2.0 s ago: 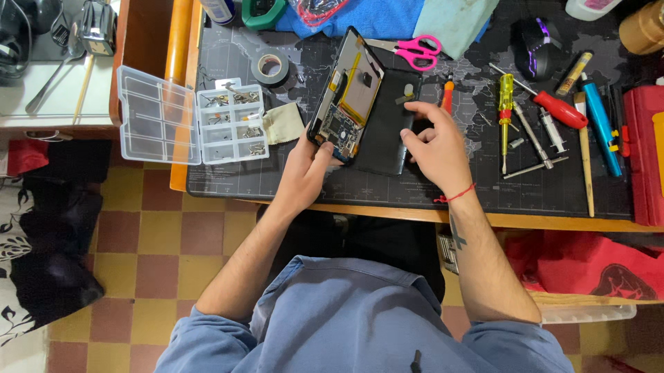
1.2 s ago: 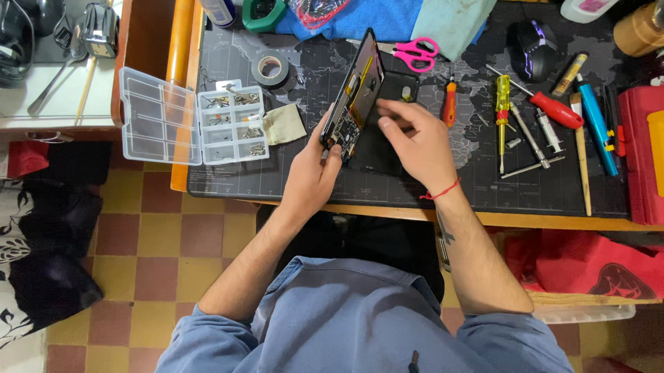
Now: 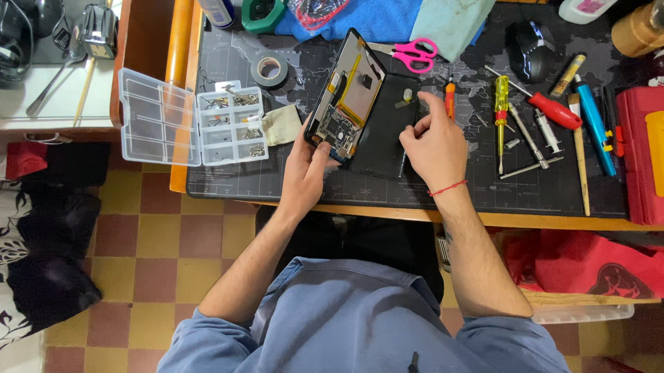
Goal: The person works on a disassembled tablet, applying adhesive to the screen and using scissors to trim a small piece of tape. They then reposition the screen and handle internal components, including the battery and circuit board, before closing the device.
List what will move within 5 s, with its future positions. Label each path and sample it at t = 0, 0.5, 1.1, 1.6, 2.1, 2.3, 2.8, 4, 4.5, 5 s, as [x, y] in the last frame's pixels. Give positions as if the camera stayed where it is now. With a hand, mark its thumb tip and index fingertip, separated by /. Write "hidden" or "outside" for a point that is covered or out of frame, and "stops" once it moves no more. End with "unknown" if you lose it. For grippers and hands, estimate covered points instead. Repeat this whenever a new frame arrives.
tablet with exposed battery and circuit board: [347, 97] [353, 98] [360, 90] [372, 82] [418, 89] [419, 93] [422, 96] [415, 118] [412, 122] [410, 125]
black tablet back cover: [385, 126] [385, 126] [385, 126] [385, 126] [367, 127] [371, 123] [358, 119] [350, 119] [349, 120] [346, 125]
left hand: [323, 145]/[315, 112] [320, 140]/[311, 108] [330, 141]/[317, 105] [340, 139]/[327, 100] [349, 137]/[343, 119] [338, 139]/[337, 124] [324, 144]/[321, 128] [318, 143]/[317, 122] [317, 145]/[319, 121] [315, 147]/[319, 121]
right hand: [410, 130]/[420, 96] [407, 128]/[413, 102] [385, 121]/[382, 110] [386, 126]/[392, 98] [429, 121]/[434, 96] [435, 120]/[439, 94] [448, 118]/[447, 93] [437, 138]/[435, 114] [435, 142]/[446, 121] [428, 140]/[453, 93]

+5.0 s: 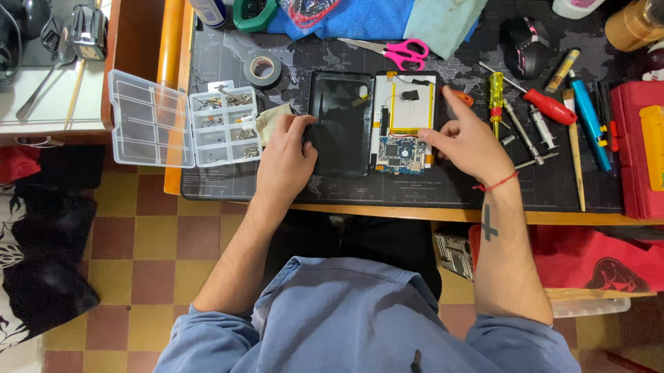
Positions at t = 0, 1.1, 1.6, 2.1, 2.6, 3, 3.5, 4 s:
small orange-handled screwdriver: [461, 97] [454, 98] [464, 105] [454, 113] stops
left hand: [309, 147]/[313, 120] [418, 175]/[436, 165] [428, 172]/[435, 167] [328, 138]/[334, 126] [316, 172]/[312, 168] [316, 169]/[312, 166] stops
right hand: [422, 138]/[447, 90] [441, 100]/[446, 90] [450, 116]/[469, 94] [400, 118]/[395, 112] [346, 174]/[346, 164] [350, 170]/[351, 165] [357, 152]/[356, 147] [350, 165]/[351, 159]

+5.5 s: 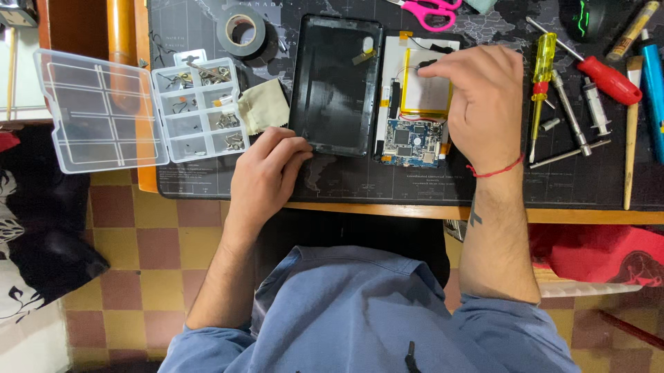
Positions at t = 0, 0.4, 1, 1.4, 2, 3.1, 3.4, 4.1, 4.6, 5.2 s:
left hand: [304, 150]/[307, 146] [306, 149]/[307, 145] [306, 158]/[303, 159] [307, 164]/[296, 171] [307, 161]/[298, 169] [307, 157]/[311, 155] [307, 153]/[311, 152] [299, 140]/[305, 140] [299, 136]/[305, 134] [304, 148]/[305, 148]
right hand: [468, 78]/[422, 73] [450, 81]/[416, 83] [328, 159]/[331, 150] [318, 163]/[322, 157] [318, 138]/[331, 136] [350, 128]/[348, 127] [347, 129]/[347, 130] [357, 120]/[350, 117] [361, 118]/[358, 113] [371, 126]/[363, 124]

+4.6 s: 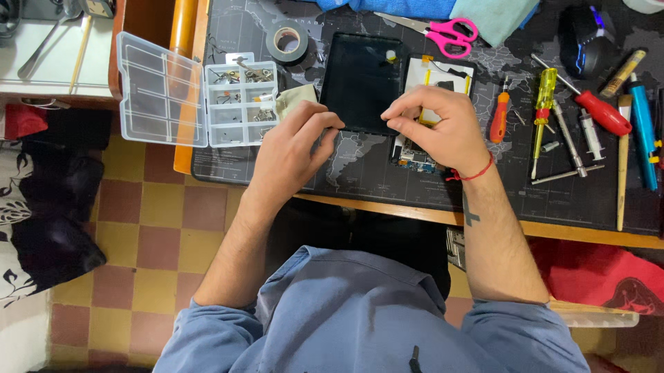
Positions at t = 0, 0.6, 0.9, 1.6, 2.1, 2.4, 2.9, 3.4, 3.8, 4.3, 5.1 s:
left hand: [333, 127]/[340, 124] [334, 141]/[335, 141] [337, 145]/[334, 147] [332, 152]/[334, 148] [349, 147]/[356, 141] [372, 143]/[378, 141] [368, 140]/[371, 139] [361, 148]/[358, 146] [359, 152]/[361, 143] [359, 149]/[360, 148] [361, 146]/[358, 150]
right hand: [388, 118]/[387, 112] [394, 128]/[389, 124] [395, 129]/[388, 126] [383, 136]/[380, 138] [383, 144]/[384, 140] [382, 146]/[382, 141] [378, 141]/[381, 139] [381, 140]/[385, 140] [380, 137]/[388, 140] [381, 141]/[391, 147] [380, 145]/[391, 147]

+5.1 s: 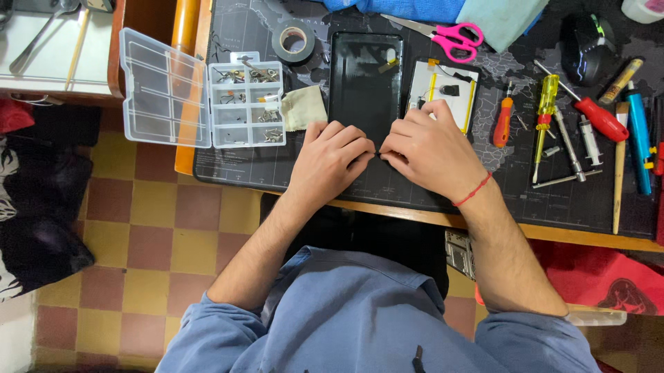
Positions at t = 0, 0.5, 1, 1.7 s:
black tablet back cover: [366, 92] [364, 94] [368, 99] [377, 115]
left hand: [367, 148]/[365, 152] [367, 153]/[368, 149] [366, 157]/[363, 160] [411, 90]/[400, 82]
right hand: [386, 148]/[397, 150] [386, 152]/[390, 150] [384, 156]/[391, 157] [446, 102]/[447, 88]

